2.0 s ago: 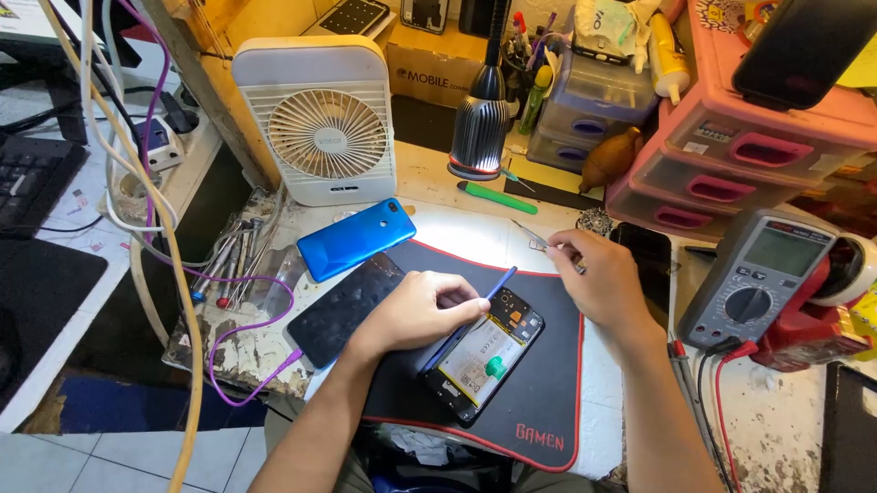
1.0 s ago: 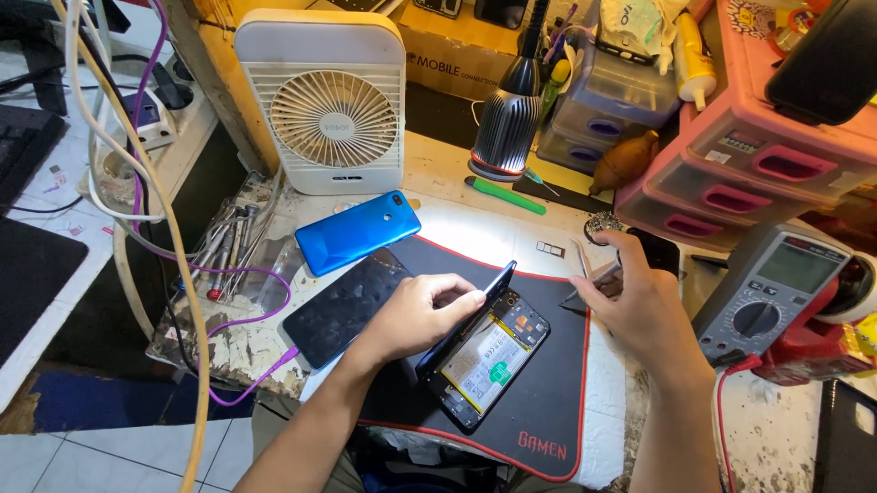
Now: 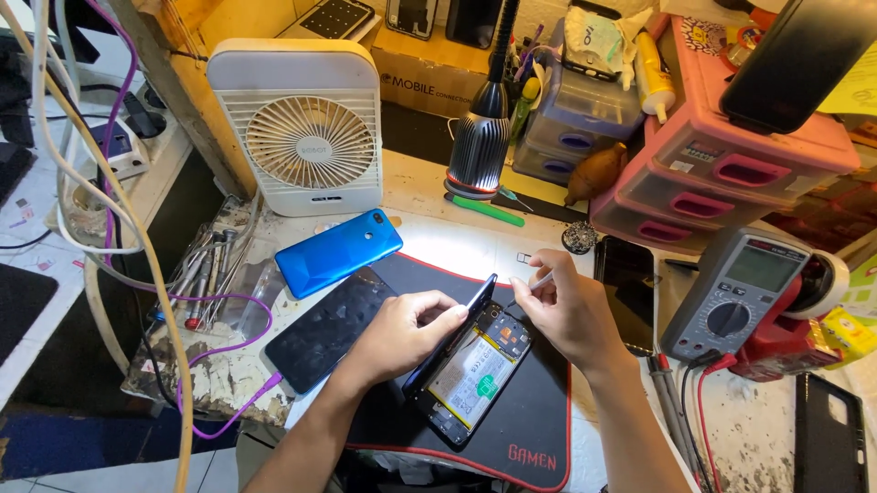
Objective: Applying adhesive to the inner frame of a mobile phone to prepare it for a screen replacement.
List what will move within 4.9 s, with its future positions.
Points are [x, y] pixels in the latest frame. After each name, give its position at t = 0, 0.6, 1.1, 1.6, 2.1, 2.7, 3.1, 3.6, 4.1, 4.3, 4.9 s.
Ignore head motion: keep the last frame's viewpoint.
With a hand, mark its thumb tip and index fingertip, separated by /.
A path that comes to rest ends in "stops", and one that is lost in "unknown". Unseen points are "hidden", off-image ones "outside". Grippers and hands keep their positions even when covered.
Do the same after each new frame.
small silver screwdriver: [537, 285] [532, 287] [529, 287] [527, 287] [526, 288] [523, 288] [530, 285] [528, 286] [558, 278] [556, 283] [531, 279]
right hand: [520, 285]/[532, 265] [512, 285]/[528, 269] [517, 299]/[520, 268] [518, 302]/[519, 269] [498, 309]/[522, 269] [499, 314]/[514, 271] [512, 306]/[518, 263] [510, 305]/[519, 266] [539, 289]/[561, 254] [536, 292]/[562, 260] [509, 290]/[527, 260]

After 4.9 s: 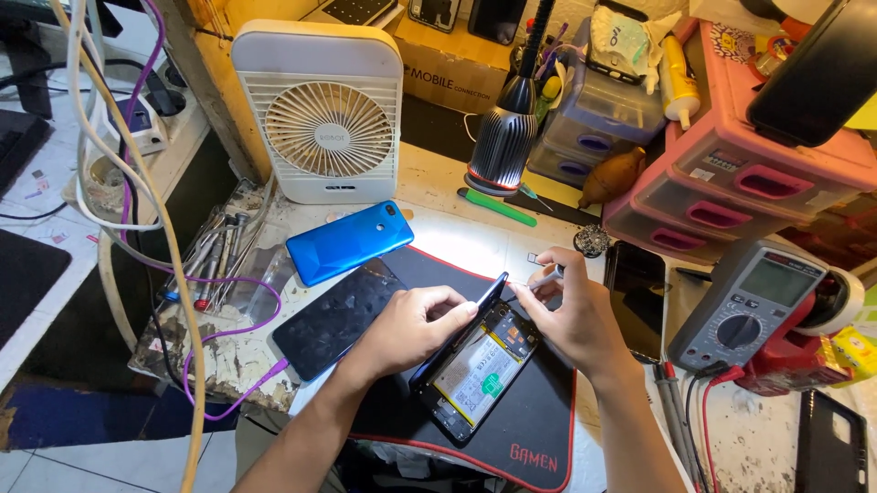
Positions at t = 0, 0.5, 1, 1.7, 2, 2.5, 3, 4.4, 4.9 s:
small silver screwdriver: [544, 281] [525, 285] [526, 280] [526, 287] [525, 293] [524, 289] [520, 289] [526, 282] [530, 281]
dark blue phone back cover: [460, 330] [460, 332] [462, 331] [463, 339] [467, 341] stops
opened phone body with exposed battery: [480, 371] [480, 371] [480, 373] [489, 382] [489, 382] [499, 391] [498, 382] stops
left hand: [474, 308]/[475, 316] [475, 307]/[475, 316] [474, 308]/[476, 314] [480, 314]/[478, 320] [479, 319]/[483, 320] [491, 402]/[481, 338] [478, 394]/[451, 320] stops
right hand: [521, 290]/[541, 261] [508, 296]/[520, 278] [511, 295]/[516, 267] [514, 297]/[523, 278] [513, 296]/[524, 282] [506, 302]/[528, 284] [504, 305]/[521, 285] [509, 291]/[513, 258] [519, 293]/[511, 265]

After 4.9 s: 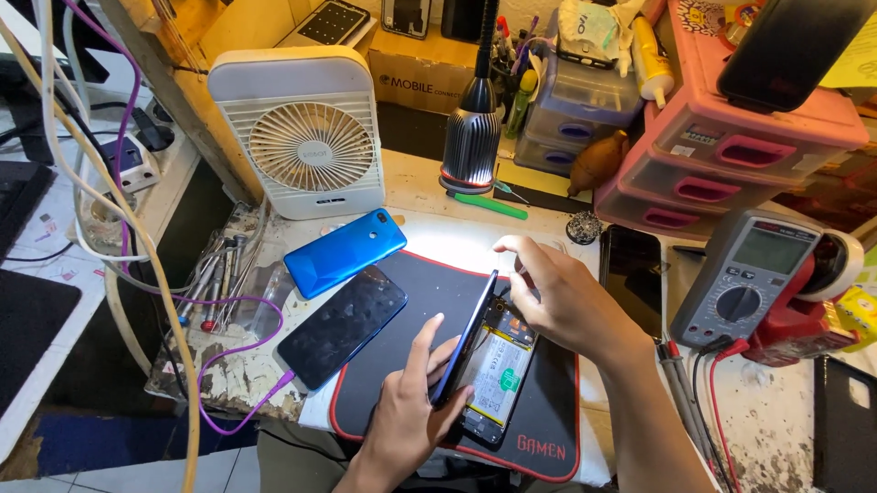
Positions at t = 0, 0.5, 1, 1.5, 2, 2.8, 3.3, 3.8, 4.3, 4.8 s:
small silver screwdriver: [517, 271] [515, 274] [522, 277] [532, 278] [556, 285] [540, 295] [537, 298] [537, 299] [542, 294] [543, 293]
right hand: [507, 284]/[497, 258] [504, 282]/[505, 260] [502, 291]/[509, 262] [532, 291]/[525, 259] [544, 285]/[543, 267] [519, 308]/[547, 294] [527, 321]/[532, 297] [531, 293]/[534, 280] [523, 302]/[530, 276] [545, 301]/[532, 277]

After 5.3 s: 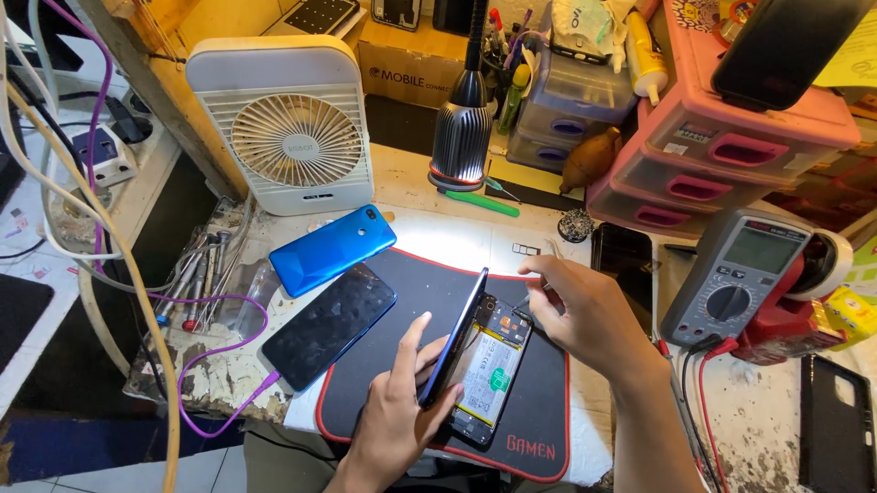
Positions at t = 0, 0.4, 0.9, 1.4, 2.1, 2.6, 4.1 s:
small silver screwdriver: [532, 294] [533, 293] [538, 292] [548, 276] [550, 275] [552, 271] [566, 267]
right hand: [535, 298]/[527, 278] [538, 296]/[526, 275] [537, 293]/[529, 277] [553, 275]/[544, 259] [539, 276]/[536, 305] [539, 270]/[532, 298] [550, 274]/[543, 284]

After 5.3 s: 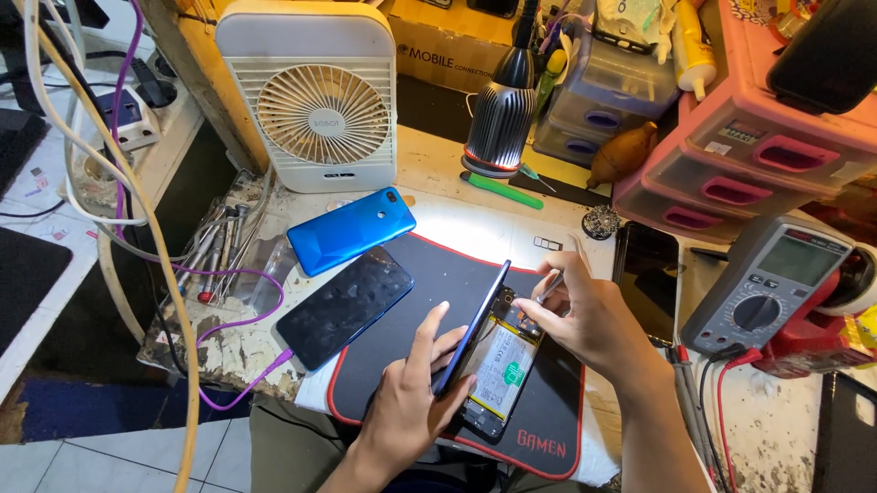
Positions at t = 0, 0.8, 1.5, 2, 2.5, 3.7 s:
small silver screwdriver: [548, 290] [542, 295] [551, 290] [552, 292] [556, 291] [566, 286]
dark blue phone back cover: [473, 327] [471, 330] [454, 323] [455, 326] [443, 334] [443, 334]
left hand: [476, 379]/[447, 306] [476, 384]/[444, 308] [431, 343]/[420, 315] [434, 349]/[406, 316] outside outside
right hand: [521, 318]/[543, 278] [524, 314]/[540, 290] [531, 304]/[550, 288] [532, 308]/[548, 288] [542, 308]/[552, 285] [547, 286]/[559, 273]

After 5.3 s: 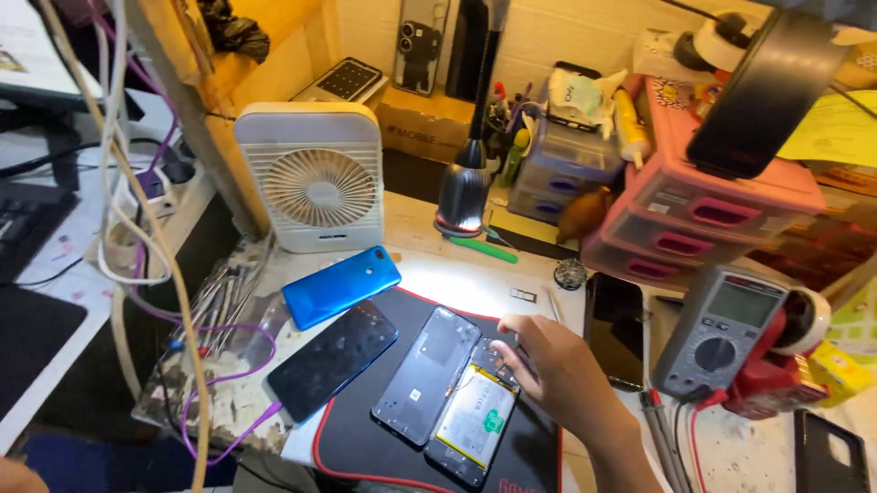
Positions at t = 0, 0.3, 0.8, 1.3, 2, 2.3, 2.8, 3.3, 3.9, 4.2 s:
small silver screwdriver: [513, 348] [511, 351] [518, 347] [525, 343] [524, 341] [523, 343] [527, 341] [563, 331] [562, 341] [541, 344]
right hand: [502, 351]/[503, 336] [500, 357]/[501, 342] [507, 347]/[508, 333] [511, 347]/[503, 324] [514, 351]/[505, 329] [514, 350]/[505, 326] [531, 340]/[523, 320] [565, 316]/[562, 308] [560, 328]/[547, 321] [533, 344]/[520, 331]

